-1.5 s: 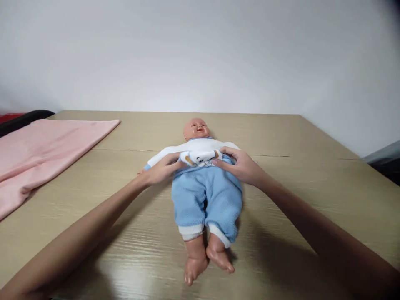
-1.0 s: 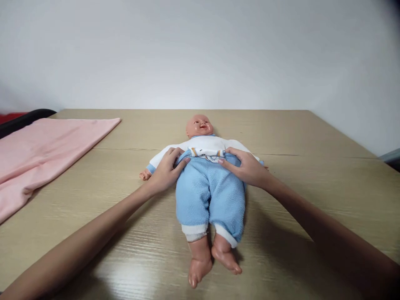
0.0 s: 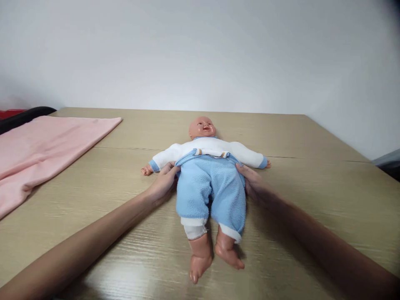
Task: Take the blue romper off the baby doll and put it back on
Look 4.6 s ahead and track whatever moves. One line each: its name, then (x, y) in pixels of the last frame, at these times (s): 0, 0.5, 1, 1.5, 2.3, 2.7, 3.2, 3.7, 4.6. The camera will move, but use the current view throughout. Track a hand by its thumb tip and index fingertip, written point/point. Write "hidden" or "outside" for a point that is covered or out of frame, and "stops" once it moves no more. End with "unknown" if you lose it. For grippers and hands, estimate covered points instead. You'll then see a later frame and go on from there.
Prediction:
left hand: (187, 168)/(184, 167) (186, 164)/(186, 167) (192, 153)/(190, 161) (188, 161)/(190, 161) (182, 154)/(190, 158) (186, 158)/(184, 160) (182, 157)/(182, 158) (184, 167)/(185, 165) (176, 147)/(176, 151)
right hand: (233, 163)/(227, 162) (241, 159)/(238, 165) (222, 147)/(222, 152) (236, 159)/(230, 159) (241, 156)/(237, 161) (245, 160)/(250, 154) (175, 155)/(166, 154) (178, 147)/(166, 143) (186, 145)/(187, 145)

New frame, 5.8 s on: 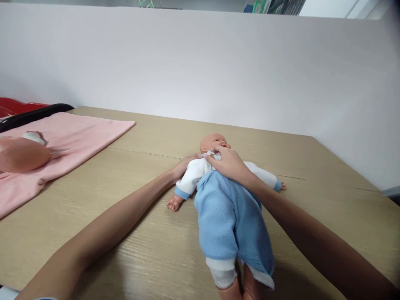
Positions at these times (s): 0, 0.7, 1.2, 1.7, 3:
baby doll in white top: (224, 183) (225, 187) (227, 188) (227, 188) (232, 185)
blue romper: (233, 217) (241, 224) (242, 225) (231, 215) (237, 218)
left hand: (203, 151)/(204, 156) (204, 165)/(205, 164) (203, 185)/(199, 168) (196, 178)/(200, 169) (263, 182)/(264, 182)
right hand: (206, 155)/(209, 157) (209, 162)/(212, 164) (218, 164)/(221, 166) (252, 178)/(250, 180) (261, 174)/(256, 163)

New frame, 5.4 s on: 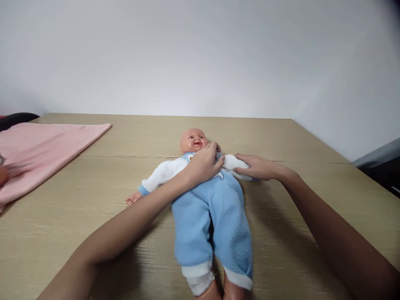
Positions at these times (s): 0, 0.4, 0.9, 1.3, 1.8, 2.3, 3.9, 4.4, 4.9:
baby doll in white top: (205, 182) (204, 181) (205, 188) (205, 188) (205, 188) (205, 188) (158, 171) stops
blue romper: (211, 215) (211, 216) (216, 218) (216, 218) (216, 218) (216, 218) (146, 209) (143, 207) (146, 209)
left hand: (223, 157)/(221, 153) (228, 167)/(227, 165) (241, 201)/(233, 184) outside/(184, 248) outside/(185, 268) (234, 229)/(227, 208) (137, 152)/(134, 149) unknown
right hand: (233, 170)/(229, 164) (244, 178)/(241, 168) (235, 272)/(223, 239) (240, 270)/(227, 243) (247, 244)/(239, 227) (253, 184)/(253, 171) (165, 178)/(169, 173) (165, 171)/(171, 170) (172, 170)/(178, 174)

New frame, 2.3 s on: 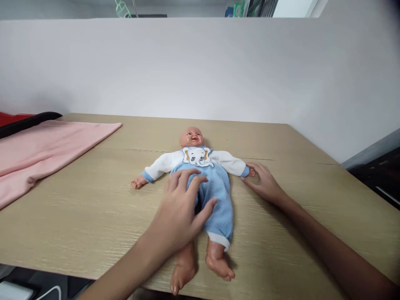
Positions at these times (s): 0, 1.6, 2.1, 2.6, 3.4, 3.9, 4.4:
baby doll in white top: (197, 173) (159, 162) (159, 163) (158, 163) (159, 162) (158, 160) (155, 161)
blue romper: (204, 192) (147, 182) (145, 181) (147, 185) (139, 174) (142, 176) (145, 183)
left hand: (213, 198)/(210, 184) (143, 142)/(141, 140) unknown
right hand: (242, 177)/(243, 166) (164, 161)/(167, 158) (164, 157)/(169, 157) (171, 158)/(175, 162) (140, 140)/(146, 141) (155, 141)/(161, 136) (199, 168)/(200, 164)

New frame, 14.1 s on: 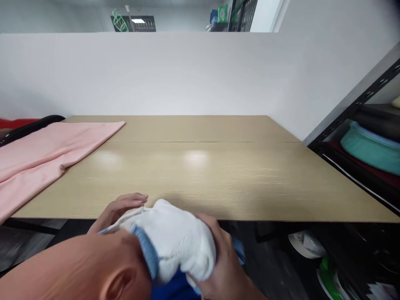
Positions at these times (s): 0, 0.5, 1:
baby doll in white top: (166, 246) (182, 211) (186, 189)
right hand: (185, 263)/(189, 219) (204, 198)/(204, 180) (216, 189)/(213, 183)

